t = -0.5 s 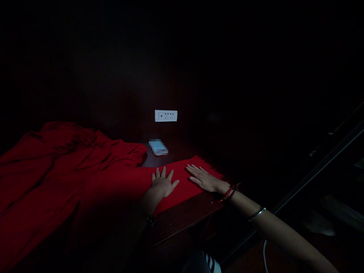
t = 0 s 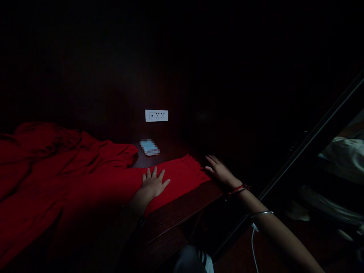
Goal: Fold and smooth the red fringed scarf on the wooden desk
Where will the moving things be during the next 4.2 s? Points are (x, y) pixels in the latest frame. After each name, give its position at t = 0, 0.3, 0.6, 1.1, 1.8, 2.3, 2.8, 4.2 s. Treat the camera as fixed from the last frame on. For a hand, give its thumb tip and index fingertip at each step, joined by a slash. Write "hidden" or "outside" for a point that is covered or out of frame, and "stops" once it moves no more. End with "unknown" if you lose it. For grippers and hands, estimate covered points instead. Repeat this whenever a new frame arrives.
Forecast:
red fringed scarf: (131, 188) (130, 188) (130, 188) (129, 189) (136, 193) (136, 194) (136, 194) (136, 187)
right hand: (205, 168)/(205, 158) (209, 180)/(202, 176) (218, 175)/(212, 174) (170, 169)/(169, 161) (171, 173)/(169, 165) (171, 173)/(169, 166) (173, 172)/(172, 166) (185, 167)/(180, 167)

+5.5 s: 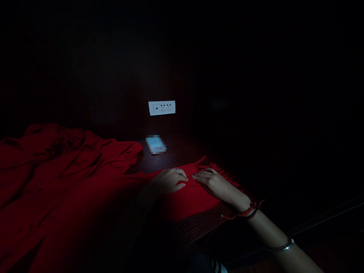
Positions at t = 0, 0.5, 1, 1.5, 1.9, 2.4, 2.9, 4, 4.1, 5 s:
left hand: (184, 184)/(189, 183) (187, 186)/(193, 174) (182, 166)/(183, 167) (188, 183)/(189, 171) (189, 184)/(181, 167) stops
right hand: (199, 182)/(190, 180) (198, 178)/(194, 177) (193, 167)/(192, 167) (192, 166)/(187, 162) (197, 178)/(192, 167) (191, 169)/(188, 161) (201, 160)/(197, 161) (208, 158)/(203, 157) (214, 157)/(209, 156) (183, 171)/(183, 162)

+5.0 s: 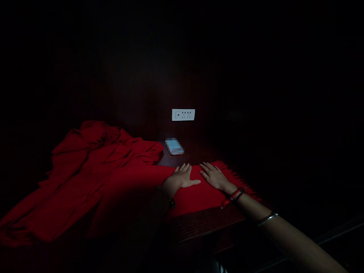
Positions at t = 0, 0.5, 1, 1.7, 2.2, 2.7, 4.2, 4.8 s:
left hand: (201, 182)/(191, 167) (139, 175)/(141, 167) (116, 172)/(127, 164) (118, 174)/(123, 158) (128, 178)/(134, 167) (125, 174)/(130, 167) (86, 179)/(87, 181) (83, 181)/(79, 182)
right hand: (200, 172)/(199, 164) (201, 170)/(200, 163) (171, 168)/(172, 159) (168, 172)/(167, 167) (171, 173)/(169, 168) stops

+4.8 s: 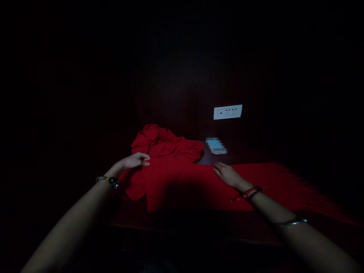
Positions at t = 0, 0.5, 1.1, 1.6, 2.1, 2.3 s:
red fringed scarf: (205, 187) (204, 187) (202, 186) (199, 184) (194, 181) (193, 181)
left hand: (150, 165)/(147, 165) (125, 162)/(125, 164) (137, 169)/(132, 158) (126, 163)/(125, 151) (133, 159)/(135, 151) (149, 161)/(149, 150)

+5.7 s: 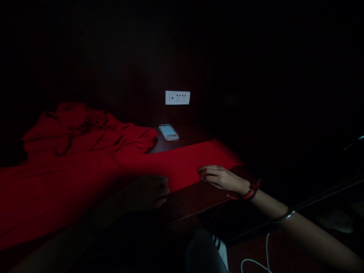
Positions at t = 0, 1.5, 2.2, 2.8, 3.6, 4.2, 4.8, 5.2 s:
left hand: (165, 198)/(165, 195) (192, 189)/(198, 176) (192, 189)/(198, 176) (186, 181)/(193, 174) (180, 175)/(184, 176) (181, 179)/(184, 182) stops
right hand: (206, 182)/(200, 181) (216, 172)/(213, 172) (218, 171)/(212, 168) (218, 174)/(211, 168) (216, 170)/(210, 168) (224, 167)/(220, 166) (225, 164)/(223, 164) (229, 164)/(225, 162)

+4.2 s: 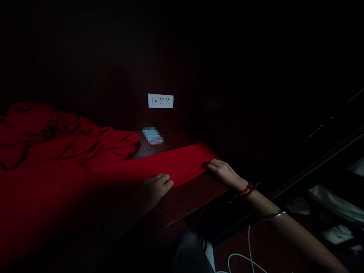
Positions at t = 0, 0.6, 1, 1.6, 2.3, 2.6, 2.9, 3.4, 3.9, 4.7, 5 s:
left hand: (165, 185)/(169, 188) (166, 186)/(170, 186) (166, 188)/(171, 188) (166, 189)/(173, 188) (170, 192)/(172, 192) (169, 190)/(172, 188) (163, 184)/(168, 184) (163, 183)/(168, 184) (165, 188)/(166, 190) (169, 193)/(173, 186) (171, 207)/(180, 188)
right hand: (207, 169)/(203, 169) (208, 166)/(207, 167) (212, 166)/(208, 164) (221, 164)/(214, 163) (205, 178)/(197, 175) (200, 180)/(192, 175) (199, 177)/(192, 174) (197, 173)/(193, 172) (201, 177)/(194, 174) (209, 176)/(201, 176) (210, 176)/(202, 175)

